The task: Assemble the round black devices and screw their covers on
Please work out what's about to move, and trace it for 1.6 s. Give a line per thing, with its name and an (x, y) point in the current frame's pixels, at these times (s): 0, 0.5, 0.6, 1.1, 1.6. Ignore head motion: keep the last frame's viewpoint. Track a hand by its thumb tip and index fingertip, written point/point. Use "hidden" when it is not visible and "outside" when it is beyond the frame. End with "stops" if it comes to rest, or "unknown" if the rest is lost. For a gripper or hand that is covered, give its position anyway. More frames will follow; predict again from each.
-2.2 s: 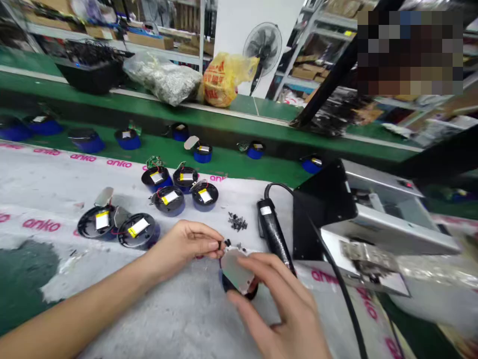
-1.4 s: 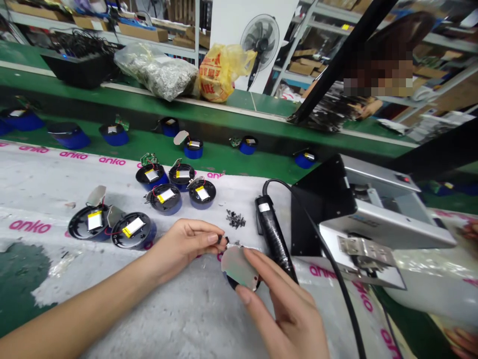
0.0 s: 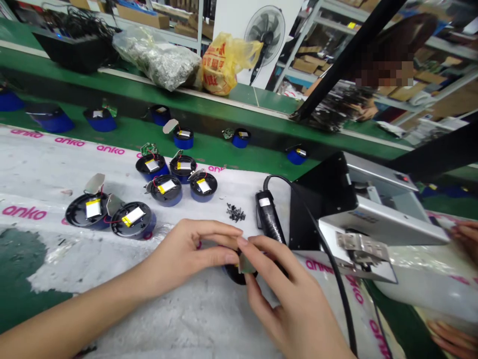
round black and blue device housing: (238, 269) (236, 261) stops
grey round circuit board: (246, 261) (260, 272) (261, 271) (254, 267) (243, 257)
left hand: (243, 253)/(248, 233) (245, 289)/(252, 250) (244, 283)/(247, 241) (252, 256)/(251, 250) (244, 254)/(250, 240)
right hand: (255, 270)/(238, 239) (258, 285)/(258, 255) (260, 284)/(262, 254) (256, 282)/(251, 253) (254, 278)/(234, 258)

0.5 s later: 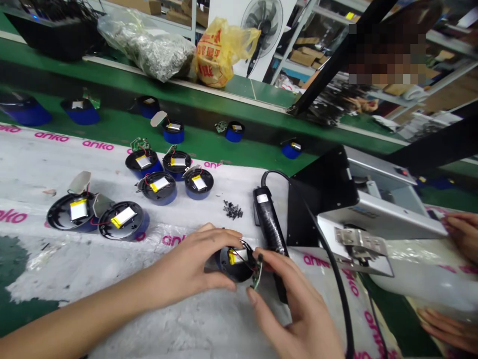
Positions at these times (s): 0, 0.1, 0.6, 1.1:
grey round circuit board: (258, 271) (259, 270) (252, 267) (240, 256)
left hand: (243, 290)/(249, 249) (241, 284)/(244, 239) (250, 255)/(249, 249) (241, 254)/(248, 238)
right hand: (256, 285)/(256, 254) (258, 283)/(260, 253) (254, 282)/(248, 252) (252, 278)/(231, 258)

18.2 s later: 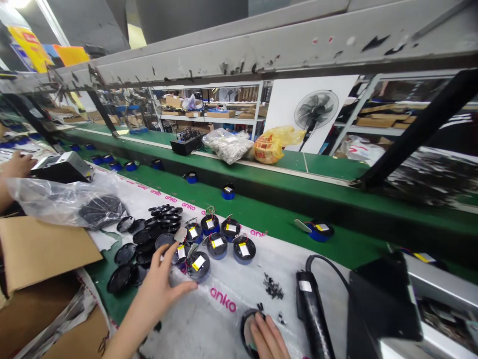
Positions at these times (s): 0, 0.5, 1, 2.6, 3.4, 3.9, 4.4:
round black and blue device housing: hidden hidden (254, 332) (258, 332) hidden hidden (264, 323)
grey round circuit board: hidden hidden (255, 332) (259, 329) hidden hidden (266, 322)
round black cover: hidden hidden hidden hidden hidden (183, 339) outside
left hand: (189, 271)/(177, 246) (182, 204)/(182, 199) unknown

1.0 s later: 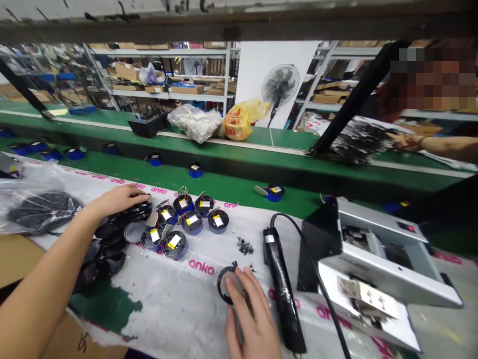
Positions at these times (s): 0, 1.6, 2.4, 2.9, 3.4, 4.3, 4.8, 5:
round black and blue device housing: (230, 284) (233, 283) hidden hidden (238, 275) (242, 280) (242, 281) (235, 275)
grey round circuit board: (231, 284) (233, 281) hidden hidden (239, 274) (243, 279) (244, 281) hidden
round black cover: hidden hidden hidden (145, 306) outside (258, 296) (264, 294) (243, 283)
right hand: (236, 307)/(226, 280) (234, 296)/(228, 277) (122, 213)/(126, 202) outside/(174, 339) outside/(271, 348) (260, 312)/(260, 276) (263, 310)/(261, 272) (251, 302)/(242, 266)

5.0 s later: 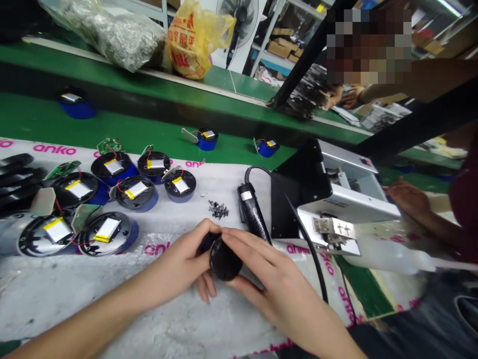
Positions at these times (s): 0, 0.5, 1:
left hand: (225, 247)/(225, 241) (210, 251)/(222, 236) (203, 265)/(226, 236)
right hand: (236, 275)/(222, 239) (228, 274)/(212, 234) (225, 264)/(215, 233)

